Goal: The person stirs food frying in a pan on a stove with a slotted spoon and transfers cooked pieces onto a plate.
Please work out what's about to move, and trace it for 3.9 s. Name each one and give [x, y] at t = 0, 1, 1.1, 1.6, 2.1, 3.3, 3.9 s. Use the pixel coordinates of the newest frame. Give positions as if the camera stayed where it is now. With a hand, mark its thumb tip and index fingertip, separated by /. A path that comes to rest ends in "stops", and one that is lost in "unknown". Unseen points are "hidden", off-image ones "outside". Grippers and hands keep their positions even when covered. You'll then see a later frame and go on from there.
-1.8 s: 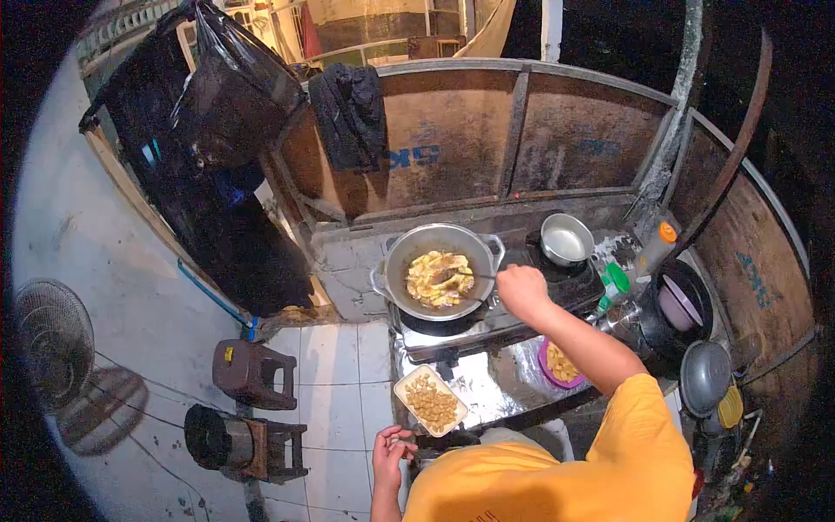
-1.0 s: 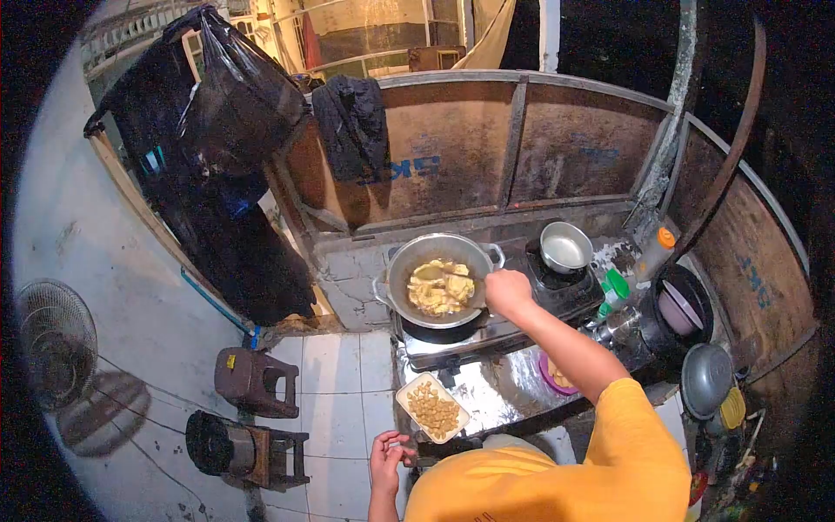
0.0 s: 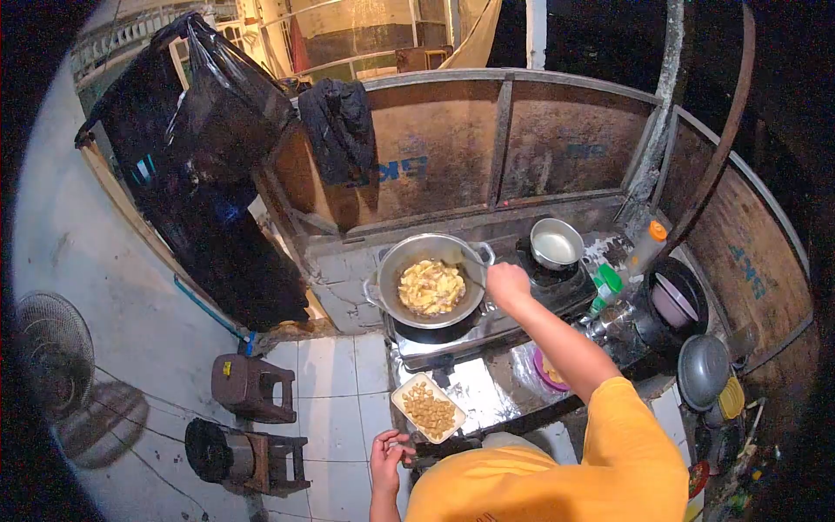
metal slotted spoon: [471, 265] [473, 271] [473, 271] [470, 276] [468, 272] [443, 299] [439, 304]
right hand: [494, 280]/[495, 283] [495, 284]/[497, 286] [493, 282]/[495, 284] [490, 282]/[493, 281] [495, 282]/[498, 281] [476, 311]/[479, 310] [470, 319]/[472, 319]

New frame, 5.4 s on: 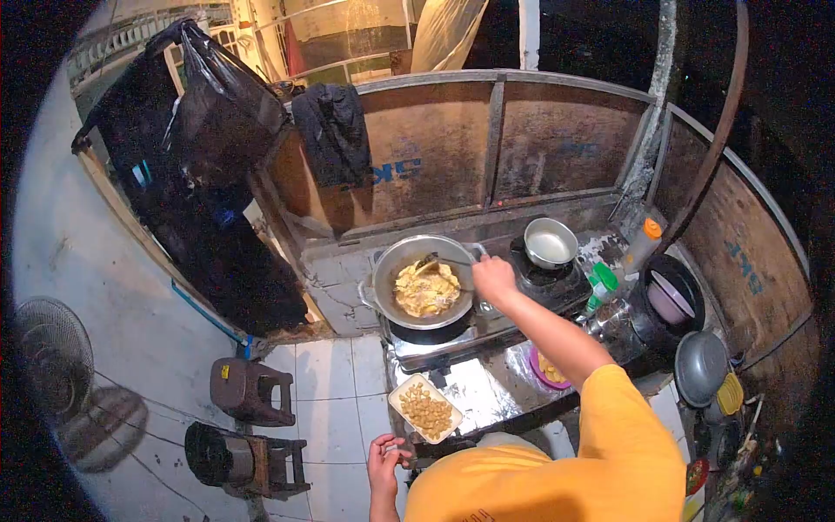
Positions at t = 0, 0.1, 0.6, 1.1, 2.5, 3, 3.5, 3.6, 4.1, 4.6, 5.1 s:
metal slotted spoon: [453, 262] [455, 272] [485, 292] [601, 308] [618, 343] stops
small fried food piece: hidden hidden hidden hidden hidden hidden hidden hidden [576, 366] [603, 362] hidden
left hand: [395, 451]/[391, 438] [395, 448]/[392, 435] [422, 430]/[420, 416] [458, 404]/[456, 394] [503, 437]/[503, 432] [469, 488]/[469, 487] [544, 438]/[544, 432] [584, 404]/[584, 396] [658, 347]/[661, 327] [562, 414]/[557, 404] [552, 390]/[552, 391]
right hand: [479, 273]/[482, 272] [483, 284]/[485, 284] [507, 313]/[505, 306] [605, 346]/[606, 338] [584, 459]/[575, 457] [561, 434]/[556, 437] [584, 375]/[583, 371] [582, 369]/[582, 365] [576, 367]/[577, 363] [607, 369]/[613, 365] [685, 374]/[690, 364]

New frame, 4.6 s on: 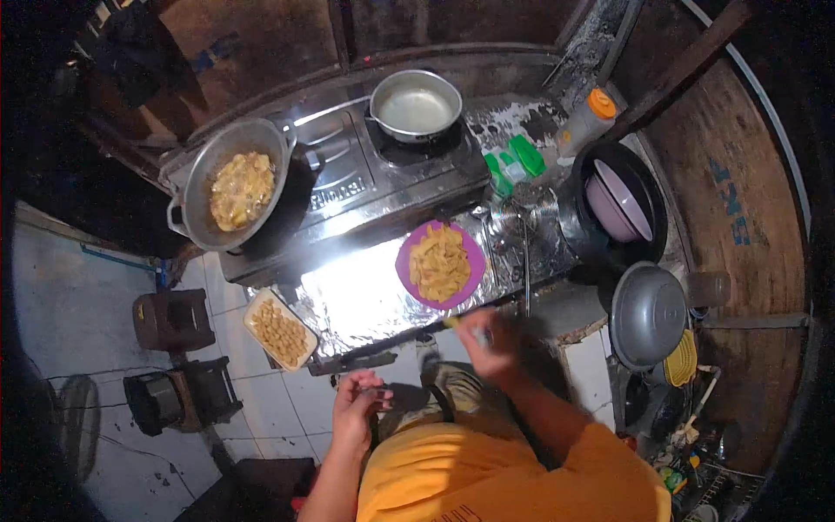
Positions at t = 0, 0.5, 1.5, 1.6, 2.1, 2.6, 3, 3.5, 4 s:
left hand: [375, 393]/[371, 375] [411, 324]/[413, 322] [357, 341]/[352, 341] [355, 358]/[352, 355] [310, 422]/[310, 410] [241, 424]/[244, 412] [206, 424]/[209, 413] [211, 422]/[215, 413] [234, 400]/[239, 387]
right hand: [459, 336]/[470, 331] [534, 505]/[553, 501] [478, 370]/[476, 365] [474, 365]/[472, 360] [467, 355]/[464, 350] [379, 356]/[384, 358] [385, 383]/[386, 380] [393, 412]/[394, 405] [524, 341]/[529, 335]

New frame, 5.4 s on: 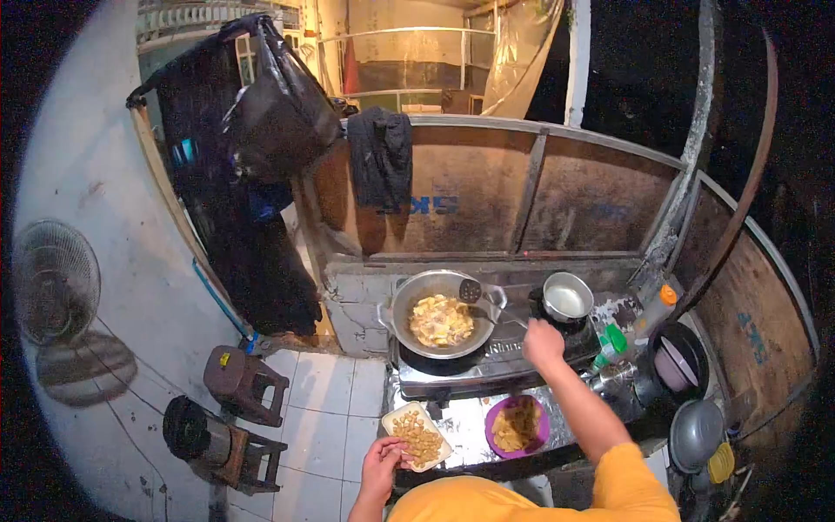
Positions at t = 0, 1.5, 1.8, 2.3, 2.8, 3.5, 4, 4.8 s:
metal slotted spoon: [500, 309] [484, 309] [480, 314] [466, 306] [456, 306] [455, 311] [453, 315] [463, 308]
left hand: [398, 451]/[398, 442] [395, 460]/[392, 450] [394, 464]/[391, 455] [395, 468]/[391, 458] [390, 471]/[386, 461] [394, 467]/[390, 457] [394, 467]/[392, 457] [399, 462]/[398, 454]
right hand: [532, 334]/[533, 333] [507, 283]/[509, 284] [495, 298]/[496, 298] [495, 313]/[497, 313] [474, 319]/[476, 320] [466, 327]/[469, 327] [468, 330]/[472, 330] [488, 318]/[490, 320]

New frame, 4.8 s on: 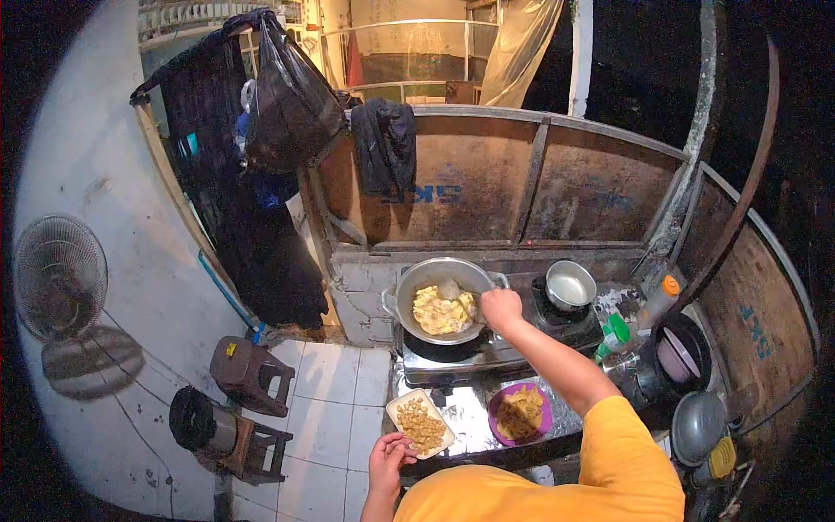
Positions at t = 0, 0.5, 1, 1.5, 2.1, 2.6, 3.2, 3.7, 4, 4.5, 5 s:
metal slotted spoon: [466, 294] [456, 299] [458, 306] [457, 311] [480, 302] [494, 300] [480, 305] [457, 304] [461, 297] [472, 304] [459, 287]
right hand: [490, 303]/[492, 305] [478, 312]/[482, 313] [479, 322]/[482, 322] [487, 333]/[490, 333] [507, 324]/[509, 325] [521, 315]/[522, 316] [511, 322]/[512, 324] [484, 318]/[486, 319] [485, 313]/[486, 316] [501, 320]/[502, 320] [482, 300]/[483, 299]

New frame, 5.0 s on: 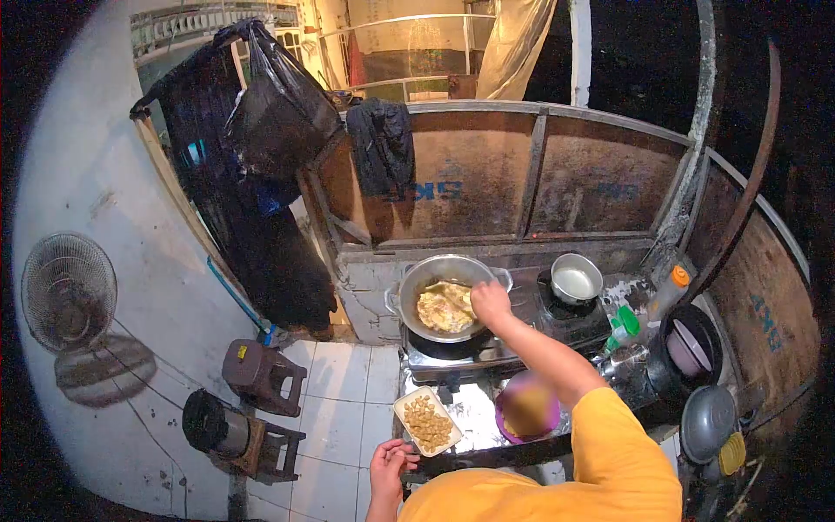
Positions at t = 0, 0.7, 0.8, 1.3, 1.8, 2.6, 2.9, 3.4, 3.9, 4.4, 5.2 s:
metal slotted spoon: [458, 284] [452, 281] [450, 281] [454, 287] [470, 297] [489, 308] [482, 313] [514, 308] [641, 367] [550, 306] [454, 274]
left hand: [402, 451]/[400, 444] [401, 453]/[399, 445] [400, 453]/[398, 445] [400, 455]/[398, 446] [401, 454]/[399, 446] [425, 444]/[423, 437] [438, 445]/[437, 436] [483, 432]/[480, 426] [549, 409]/[547, 402] [512, 413]/[510, 407] [417, 435]/[416, 431]
right hand: [482, 297]/[483, 296] [475, 291]/[477, 288] [472, 293]/[474, 289] [477, 295]/[480, 291] [493, 299]/[495, 301] [517, 320]/[516, 322] [519, 329]/[512, 318] [543, 340]/[539, 332] [632, 396]/[636, 389] [585, 331]/[583, 324] [484, 283]/[485, 281]

